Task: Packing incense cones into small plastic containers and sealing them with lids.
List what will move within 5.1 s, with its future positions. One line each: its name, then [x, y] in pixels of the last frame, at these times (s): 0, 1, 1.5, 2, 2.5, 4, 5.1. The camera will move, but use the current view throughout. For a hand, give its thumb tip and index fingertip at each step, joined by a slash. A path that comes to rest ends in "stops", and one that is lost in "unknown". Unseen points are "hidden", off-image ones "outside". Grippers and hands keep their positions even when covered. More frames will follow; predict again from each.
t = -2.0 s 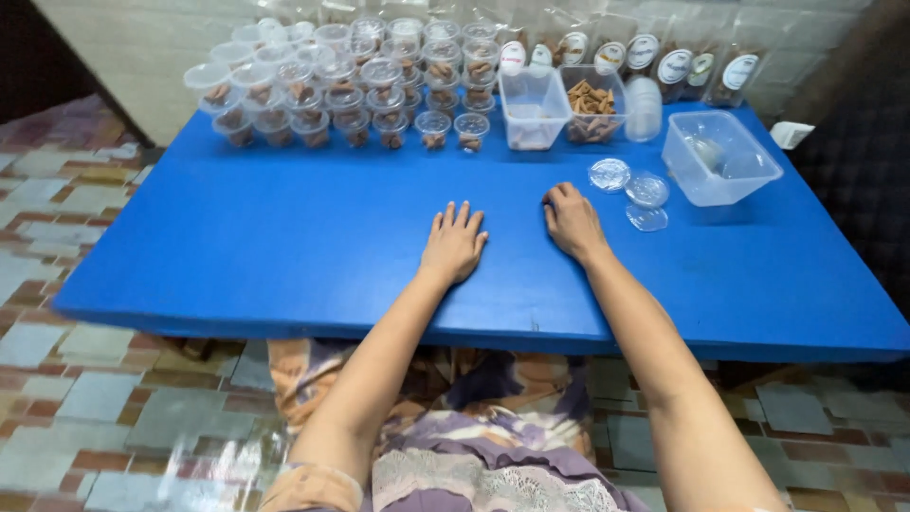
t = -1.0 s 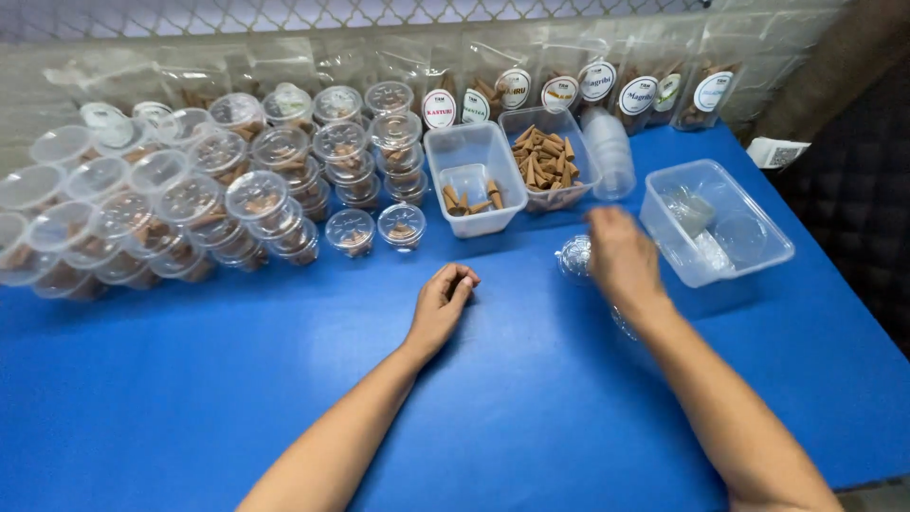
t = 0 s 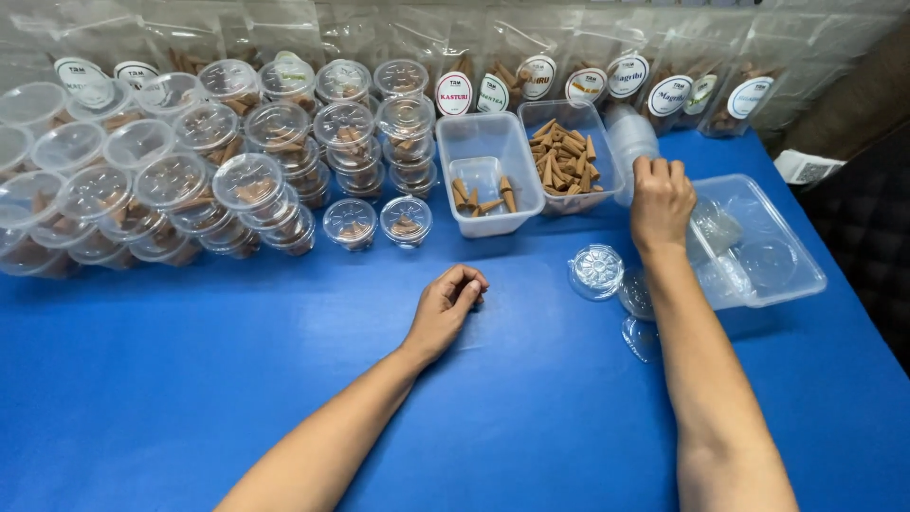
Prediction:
small clear plastic cup: [638, 176] [641, 177] [642, 192] [576, 234] [489, 291] [478, 264] [481, 267]
brown incense cone: [473, 202] [473, 202] [473, 202] [473, 202] [473, 202] hidden [476, 270]
left hand: [476, 282]/[485, 286] [479, 285]/[488, 289] [481, 286]/[489, 289] [503, 314]/[488, 255] [511, 319]/[489, 260] [496, 284]/[462, 236] [499, 287]/[471, 242]
right hand: [649, 170]/[644, 177] [648, 172]/[646, 182] [651, 178]/[648, 183] [601, 221]/[593, 211] [504, 279]/[502, 265] [459, 185]/[485, 219] [472, 223]/[476, 232]

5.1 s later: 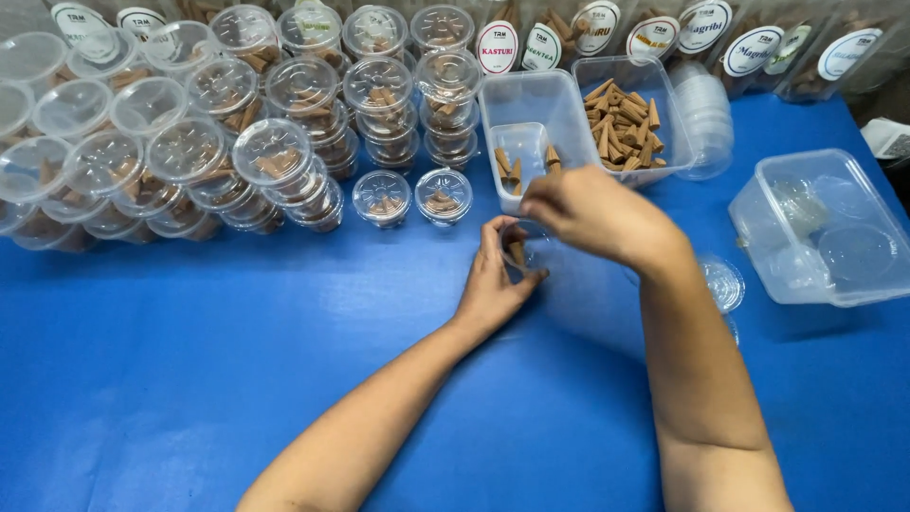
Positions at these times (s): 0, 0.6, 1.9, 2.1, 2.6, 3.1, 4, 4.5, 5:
small clear plastic cup: [523, 250] [522, 248] [513, 244] [515, 246] [525, 247] [523, 245] [511, 244] stops
brown incense cone: [518, 186] hidden hidden hidden [520, 251] [518, 249] [509, 247] stops
brown incense cone: [516, 169] [516, 169] [516, 169] [516, 169] [516, 169] [514, 186] [510, 215] [504, 229] [506, 231]
left hand: [544, 273]/[515, 222] [544, 269]/[509, 217] [544, 265]/[502, 211] [543, 268]/[512, 211] [545, 274]/[512, 219] [538, 270]/[509, 210] [541, 262]/[499, 214] [538, 262]/[495, 210] [538, 258]/[495, 207]
right hand: [523, 204]/[524, 214] [495, 169]/[513, 200] [513, 252]/[507, 252] [522, 251]/[519, 253] [555, 149]/[555, 159] [503, 165]/[524, 190] [544, 223]/[538, 211] [524, 223]/[515, 228] [521, 228]/[517, 237]

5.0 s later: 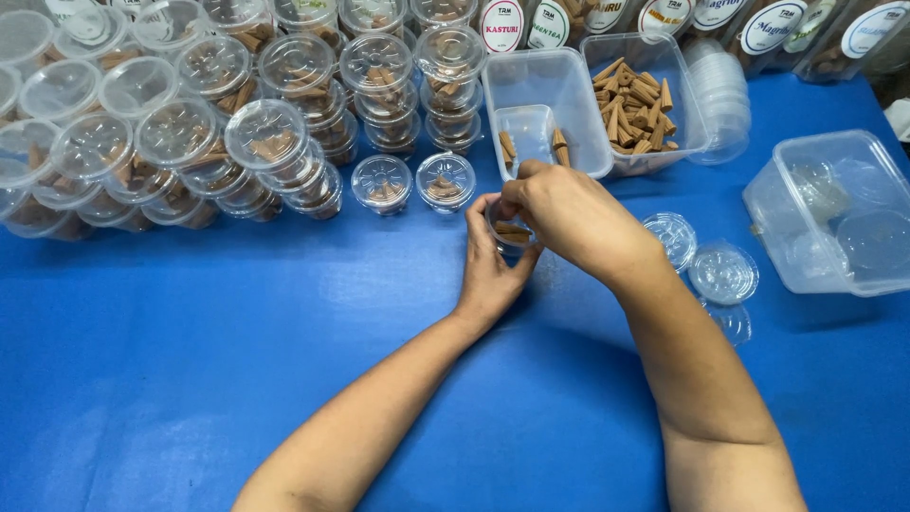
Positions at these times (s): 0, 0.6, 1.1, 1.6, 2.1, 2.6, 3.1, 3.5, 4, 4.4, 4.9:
small clear plastic cup: [512, 228] [510, 227] [513, 227] [522, 228] [522, 228] [521, 227] [523, 228] [527, 230] [556, 263] [578, 284] [578, 279]
brown incense cone: [512, 238] [510, 237] [513, 238] [517, 242] [517, 243] [516, 244] [518, 245] [522, 246] [549, 274] [572, 297] [568, 291]
brown incense cone: [512, 230] [509, 229] [511, 231] [513, 234] [510, 234] [510, 233] [511, 234] [515, 236] [544, 264] [568, 289] [567, 283]
brown incense cone: [510, 216] [512, 219] [517, 224] [524, 228] [522, 229] [521, 228] [523, 231] [529, 233] [557, 262] [580, 287] [580, 282]
brown incense cone: [562, 149] [562, 149] [562, 149] hidden hidden hidden hidden [534, 134] [563, 234] [587, 319] [593, 312]
left hand: [544, 245]/[499, 193] [539, 244]/[494, 195] [541, 247]/[497, 196] [547, 248]/[504, 196] [546, 252]/[506, 203] [544, 254]/[504, 204] [546, 253]/[506, 204] [554, 257]/[512, 206] [575, 288]/[550, 233] [599, 322]/[573, 252] [591, 314]/[568, 246]
right hand: [527, 214]/[522, 223] [533, 216]/[529, 214] [544, 209]/[536, 204] [554, 141]/[550, 141] [527, 117]/[532, 129] [548, 135]/[551, 134] [560, 144]/[557, 139] [540, 138]/[541, 128] [545, 272]/[544, 263] [579, 284]/[576, 277] [634, 287]/[658, 216]

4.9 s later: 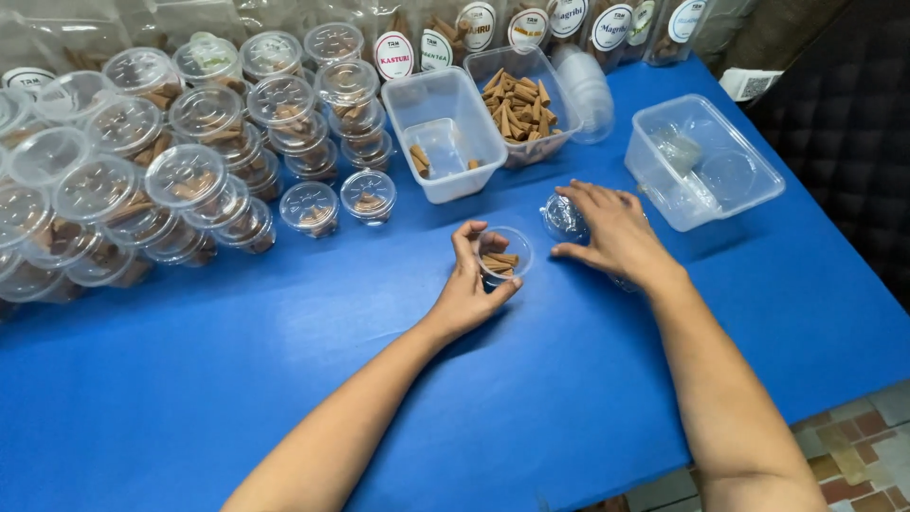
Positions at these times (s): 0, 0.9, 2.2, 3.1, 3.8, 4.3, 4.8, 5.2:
small clear plastic cup: [502, 256] [500, 252] [506, 254] [498, 256] [508, 272] [490, 262] [488, 269] [490, 245]
round clear plastic lid: [566, 215] [574, 210] [510, 245] [499, 252] [509, 271] [490, 259] [488, 266] [490, 242]
left hand: [520, 283]/[488, 229] [517, 282]/[490, 231] [531, 283]/[501, 227] [488, 252]/[493, 232] [498, 266]/[511, 251] [480, 234]/[479, 238] [482, 237]/[482, 241] [474, 228]/[478, 224]
right hand: [551, 253]/[557, 190] [577, 217]/[575, 191] [514, 244]/[523, 215] [511, 232]/[502, 224] [511, 234]/[506, 236] [508, 245]/[505, 242] [503, 250]/[503, 247] [514, 238]/[516, 232]

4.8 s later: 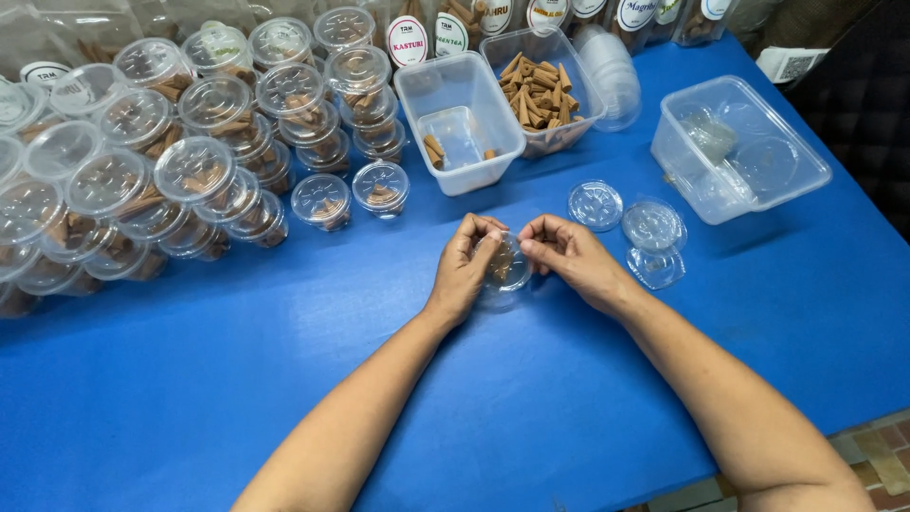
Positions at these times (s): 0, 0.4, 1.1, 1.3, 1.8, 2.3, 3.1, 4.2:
small clear plastic cup: [503, 265] [506, 240] [513, 250] [510, 240] [508, 260] [515, 255] [510, 247] [505, 263]
round clear plastic lid: [503, 262] [506, 236] [513, 247] [510, 236] [508, 257] [515, 252] [510, 244] [505, 262]
left hand: [497, 231]/[497, 236] [488, 222]/[493, 217] [497, 230]/[500, 218] [490, 224]/[491, 218] [498, 231]/[501, 234] [501, 233]/[498, 230] [502, 233]/[498, 222] [498, 231]/[496, 235]
right hand: [519, 245]/[519, 242] [531, 232]/[532, 226] [535, 229]/[534, 230] [531, 231]/[531, 232] [526, 243]/[524, 235] [529, 230]/[529, 231] [531, 232]/[533, 228] [524, 244]/[524, 251]

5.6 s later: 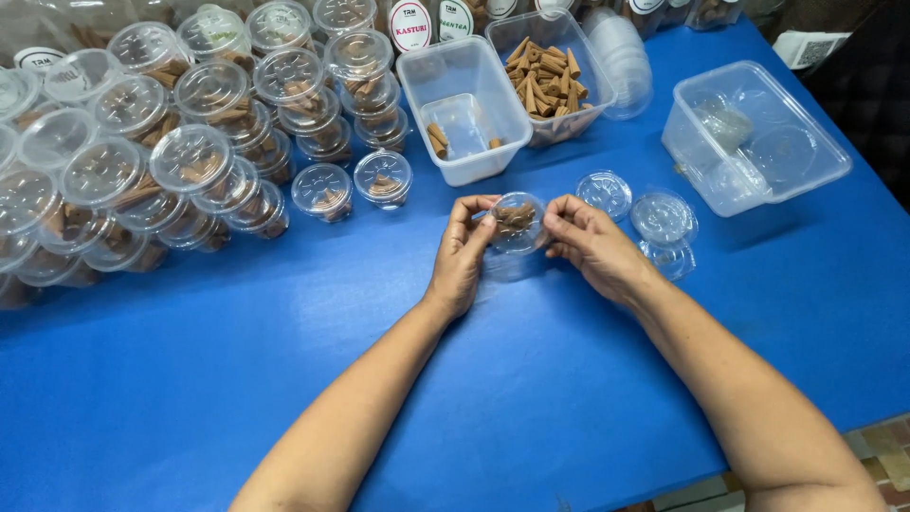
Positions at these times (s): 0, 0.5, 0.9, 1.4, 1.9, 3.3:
round clear plastic lid: [516, 222] [517, 237] [521, 232] [521, 240] [522, 236] [529, 232]
left hand: [492, 213]/[491, 205] [497, 214]/[501, 213] [502, 218]/[502, 211] [506, 220]/[511, 215] [504, 221]/[501, 217] [510, 226]/[515, 202]

